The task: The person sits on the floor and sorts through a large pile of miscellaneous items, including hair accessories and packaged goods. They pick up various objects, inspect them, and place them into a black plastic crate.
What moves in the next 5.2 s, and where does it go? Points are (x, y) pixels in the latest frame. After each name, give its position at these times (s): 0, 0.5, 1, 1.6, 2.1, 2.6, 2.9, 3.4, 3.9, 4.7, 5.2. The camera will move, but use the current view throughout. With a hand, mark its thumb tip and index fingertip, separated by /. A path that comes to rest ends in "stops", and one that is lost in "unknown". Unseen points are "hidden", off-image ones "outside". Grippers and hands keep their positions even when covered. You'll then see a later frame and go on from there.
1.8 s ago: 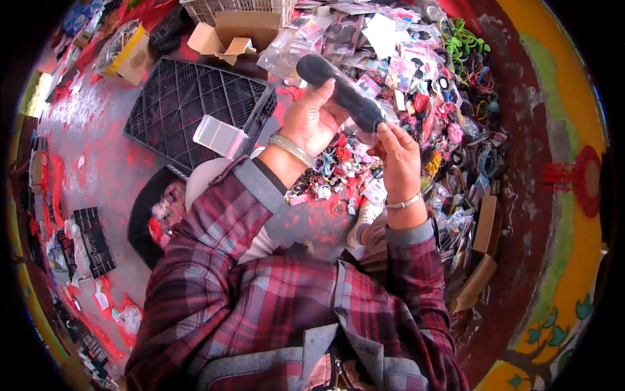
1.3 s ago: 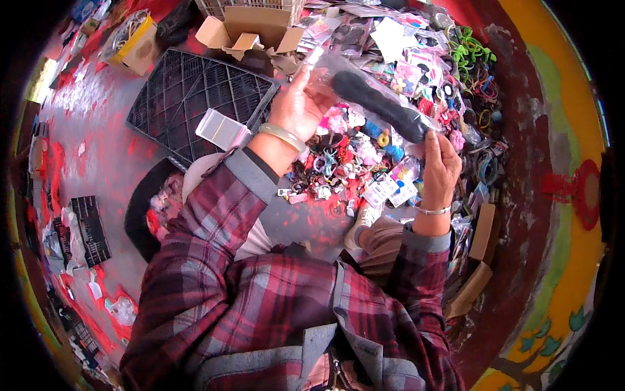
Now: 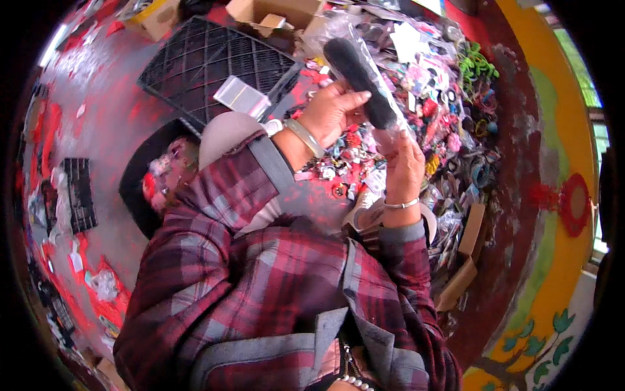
long black hair accessory in clear packaging: (360, 83) (269, 100) (141, 197) (200, 185) (205, 185) hidden hidden hidden hidden hidden hidden
small clear plastic bag: hidden hidden hidden hidden hidden hidden hidden hidden hidden (248, 103) (265, 119)
left hand: (367, 93)/(372, 86) (273, 112)/(280, 98) (142, 192)/(144, 192) (200, 188)/(202, 187) (208, 182)/(207, 180) (197, 138)/(193, 144) (227, 96)/(219, 82) (223, 103)/(216, 101) (243, 105)/(242, 105) (248, 112)/(241, 96) (248, 113)/(236, 93)
right hand: (406, 135)/(394, 130) (360, 124)/(342, 124) (347, 137)/(340, 139) (352, 147)/(344, 149) (355, 161)/(349, 164) (383, 155)/(375, 157) (377, 149)/(368, 152) (366, 154)/(359, 159) (320, 134)/(316, 141) (258, 114)/(259, 118) (273, 117)/(272, 125)

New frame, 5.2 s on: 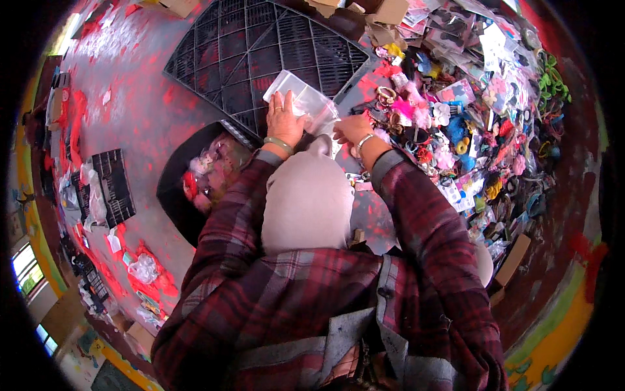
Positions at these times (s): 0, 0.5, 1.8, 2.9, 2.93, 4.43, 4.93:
small clear plastic bag: (327, 125) (407, 185) (474, 212) (456, 216) (456, 216) (442, 218) (442, 217)
left hand: (305, 116)/(289, 91) (291, 103)/(283, 93) (489, 189)/(492, 183) (458, 196)/(461, 192) (457, 197)/(461, 194) (456, 208)/(457, 208) (460, 201)/(456, 204)
right hand: (336, 125)/(335, 133) (435, 177)/(425, 181) (518, 208)/(505, 196) (476, 220)/(468, 216) (475, 220)/(467, 216) (453, 213)/(448, 211) (457, 211)/(452, 210)

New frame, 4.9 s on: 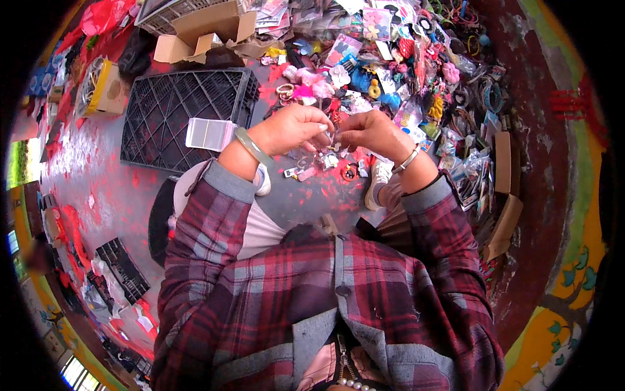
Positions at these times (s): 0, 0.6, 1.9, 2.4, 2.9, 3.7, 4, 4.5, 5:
small clear plastic bag: (327, 150) (331, 149) (331, 123) (333, 124) (333, 135) (332, 149) (333, 150) (339, 144) (339, 153)
left hand: (326, 125)/(334, 130) (330, 129)/(336, 130) (324, 108)/(322, 111) (328, 111)/(326, 116) (331, 124)/(332, 126) (334, 135)/(337, 136) (337, 135)/(338, 137) (333, 151)/(337, 137) (330, 157)/(329, 151)
right hand: (340, 135)/(341, 139) (345, 125)/(345, 129) (355, 108)/(350, 109) (351, 115)/(346, 113) (349, 130)/(345, 128) (344, 147)/(342, 140) (335, 145)/(343, 142) (345, 137)/(351, 141) (346, 146)/(351, 141)

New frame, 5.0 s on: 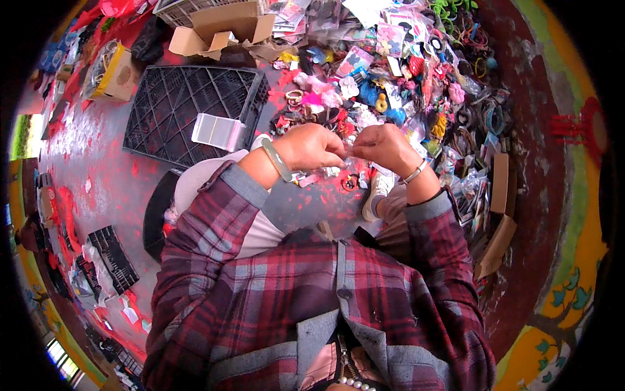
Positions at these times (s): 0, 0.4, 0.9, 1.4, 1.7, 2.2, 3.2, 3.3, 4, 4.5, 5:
small clear plastic bag: (347, 161) (339, 194) (350, 158) (348, 154) (343, 157) (336, 169) (337, 172) (335, 169) (342, 153) (355, 136) (348, 150)
glittery purple mini hat hair clip: hidden hidden hidden hidden hidden hidden (332, 114) (333, 113) (367, 94) (400, 104) (372, 136)
left hand: (337, 164)/(336, 158) (335, 215)/(366, 189) (348, 176)/(354, 143) (354, 164)/(356, 139) (346, 158)/(345, 149) (331, 161)/(334, 159) (324, 177)/(319, 176) (324, 175)/(319, 174) (331, 154)/(322, 155) (341, 129)/(338, 140) (344, 146)/(347, 149)
right hand: (354, 155)/(358, 151) (352, 184)/(353, 173) (363, 153)/(366, 147) (353, 155)/(353, 147) (349, 157)/(350, 153) (341, 165)/(341, 158) (339, 120)/(335, 116) (336, 116)/(334, 113) (387, 98)/(383, 91) (416, 105)/(412, 94) (389, 125)/(383, 118)

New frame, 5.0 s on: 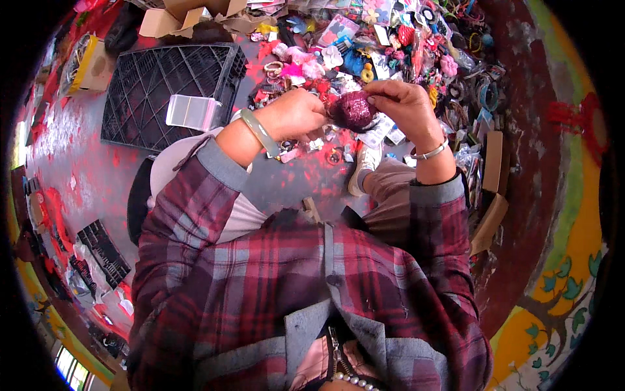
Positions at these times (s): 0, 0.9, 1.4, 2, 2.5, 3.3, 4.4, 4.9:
small clear plastic bag: (327, 125) (324, 125) (318, 105) (323, 94) (321, 105) (309, 136) (313, 169) (316, 163)
glittery purple mini hat hair clip: (353, 110) (344, 125) (409, 65) (439, 76) (424, 78) (398, 67) hidden hidden
left hand: (323, 122)/(327, 125) (319, 114)/(323, 112) (301, 92)/(298, 91) (303, 92)/(304, 82) (302, 101)/(309, 92) (301, 122)/(309, 118) (314, 157)/(316, 152) (313, 153)/(313, 150)
right hand: (373, 98)/(366, 90) (363, 111)/(352, 103) (432, 70)/(428, 62) (460, 86)/(459, 77) (445, 85)/(442, 79) (414, 72)/(411, 64) (333, 100)/(336, 98) (337, 92)/(337, 92)

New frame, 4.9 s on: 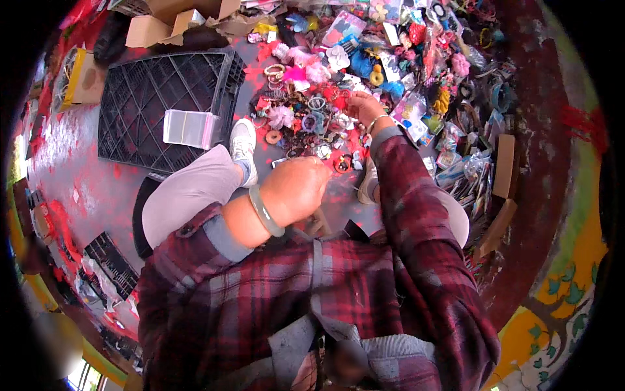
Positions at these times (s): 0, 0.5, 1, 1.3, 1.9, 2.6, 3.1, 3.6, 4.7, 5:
small clear plastic bag: (327, 191) (344, 142) (353, 119) (347, 113) (347, 128) (335, 145) (334, 144) (338, 144) (346, 60) (360, 60)
red and gold hair ornament: (337, 98) (445, 96) (487, 154) (425, 154) (378, 142) (374, 157) (368, 168) (352, 178) (372, 114) (375, 104)
left hand: (323, 180)/(323, 176) (332, 131)/(331, 128) (337, 110)/(339, 105) (333, 100)/(336, 92) (345, 103)/(348, 102) (350, 101)/(354, 107) (351, 104)/(355, 106) (361, 110)/(368, 116) (322, 71)/(330, 66) (333, 77)/(341, 68)
right hand: (344, 97)/(344, 97) (431, 72)/(414, 49) (457, 90)/(451, 67) (389, 110)/(402, 87) (364, 119)/(366, 100) (359, 110)/(359, 105) (372, 133)/(358, 115) (361, 126)/(355, 120) (380, 101)/(370, 72) (379, 89)/(374, 75)

